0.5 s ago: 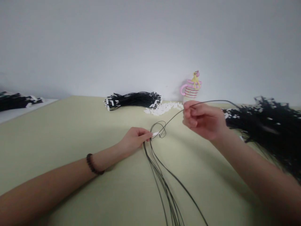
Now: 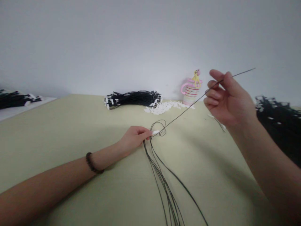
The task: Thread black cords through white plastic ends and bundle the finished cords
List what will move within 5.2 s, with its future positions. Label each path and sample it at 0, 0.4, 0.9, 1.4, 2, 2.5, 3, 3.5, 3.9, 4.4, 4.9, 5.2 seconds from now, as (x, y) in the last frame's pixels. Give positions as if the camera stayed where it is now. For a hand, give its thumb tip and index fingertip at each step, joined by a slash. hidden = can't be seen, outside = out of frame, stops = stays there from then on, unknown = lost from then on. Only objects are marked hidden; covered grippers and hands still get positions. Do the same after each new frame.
right hand: (225, 73)/(208, 75) (209, 84)/(202, 85) (161, 132)/(159, 136) (161, 140)/(160, 142) (164, 138)/(165, 142) (164, 135)/(165, 140) (163, 134)/(162, 138) (163, 132)/(162, 135) (163, 134)/(164, 138) (163, 134)/(164, 138) (163, 137)/(163, 139) (163, 140)/(163, 142)

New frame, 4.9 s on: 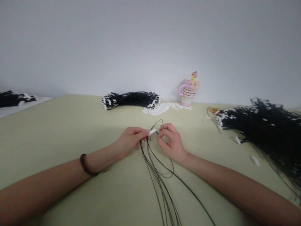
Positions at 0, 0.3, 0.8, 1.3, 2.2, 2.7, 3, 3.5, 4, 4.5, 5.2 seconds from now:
bunch of black cords with white plastic end: (148, 158) (148, 159) (148, 160) (148, 160) (148, 160) (147, 160) (147, 160) (146, 157) (136, 147) (142, 162) (146, 161)
left hand: (149, 133)/(148, 140) (150, 134)/(149, 140) (151, 134)/(150, 140) (151, 133)/(149, 140) (151, 134)/(149, 140) (150, 134)/(149, 140) (150, 134)/(150, 139) (148, 129)/(148, 135) (139, 118)/(139, 122) (150, 138)/(148, 143) (150, 137)/(149, 142)
right hand: (160, 138)/(160, 140) (160, 141)/(160, 144) (161, 140)/(159, 143) (160, 139)/(159, 143) (160, 141)/(158, 143) (160, 141)/(158, 143) (159, 140)/(158, 143) (159, 140)/(157, 140) (160, 140)/(160, 148) (171, 119)/(160, 124) (148, 156)/(152, 160)

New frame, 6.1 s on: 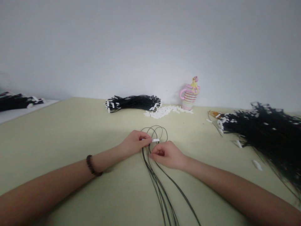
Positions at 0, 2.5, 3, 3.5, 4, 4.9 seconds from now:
left hand: (153, 140)/(151, 145) (151, 135)/(149, 141) (151, 135)/(148, 142) (150, 135)/(149, 141) (149, 133)/(148, 139) (150, 135)/(148, 141)

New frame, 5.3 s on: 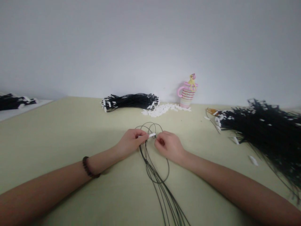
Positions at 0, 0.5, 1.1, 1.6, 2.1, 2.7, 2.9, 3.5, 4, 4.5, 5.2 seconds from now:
bunch of black cords with white plastic end: (147, 161) (146, 163) (145, 156) (134, 141) (131, 148) (142, 161) (142, 160) (144, 158) stops
left hand: (149, 136)/(147, 142) (150, 138)/(149, 144) (147, 131)/(145, 136) (133, 110)/(134, 113) (141, 122)/(141, 127) (152, 140)/(148, 146) (150, 136)/(147, 142) (150, 134)/(148, 141) (148, 132)/(145, 140) stops
right hand: (158, 141)/(159, 144) (156, 144)/(156, 147) (157, 139)/(157, 140) (160, 147)/(157, 152) (161, 152)/(153, 152) (164, 129)/(160, 124) (165, 130)/(163, 125) (149, 152)/(150, 155) (158, 141)/(154, 147) (215, 119)/(211, 117) (174, 118)/(173, 115)

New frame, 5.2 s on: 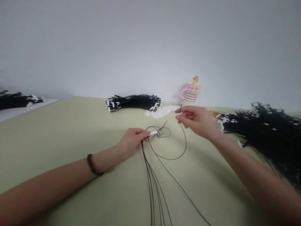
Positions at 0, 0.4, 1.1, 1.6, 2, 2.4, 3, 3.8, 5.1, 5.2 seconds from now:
bunch of black cords with white plastic end: (146, 158) (147, 158) (147, 159) (147, 160) (148, 163) (148, 160) (143, 150) (136, 150) (145, 156) (145, 156)
left hand: (150, 133)/(149, 139) (150, 133)/(148, 140) (151, 134)/(149, 141) (152, 135)/(149, 143) (154, 138)/(152, 144) (153, 136)/(151, 143) (147, 124)/(147, 128) (147, 126)/(147, 131) (149, 132)/(149, 136) (149, 131)/(149, 136)
right hand: (177, 119)/(176, 116) (158, 144)/(164, 153) (158, 144)/(165, 151) (160, 143)/(165, 150) (161, 145)/(160, 148) (160, 144)/(159, 147) (160, 143)/(158, 143) (160, 139)/(160, 137) (195, 106)/(186, 102) (203, 96)/(195, 94)

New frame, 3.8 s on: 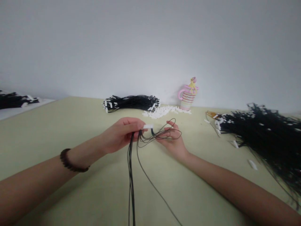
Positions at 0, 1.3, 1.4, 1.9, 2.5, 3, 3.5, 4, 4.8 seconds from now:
bunch of black cords with white plastic end: (133, 151) (142, 157) (141, 157) (142, 156) (142, 158) (143, 158) (144, 158) (144, 158) (144, 161)
left hand: (144, 126)/(144, 132) (146, 132)/(146, 137) (146, 132)/(146, 136) (146, 132)/(146, 136) (146, 131)/(145, 137) (146, 131)/(146, 137) (146, 131)/(146, 137) (146, 131)/(146, 137) (148, 135)/(148, 141)
right hand: (157, 139)/(158, 138) (191, 106)/(182, 103) (199, 97)/(191, 95) (193, 99)/(192, 96) (158, 144)/(157, 147) stops

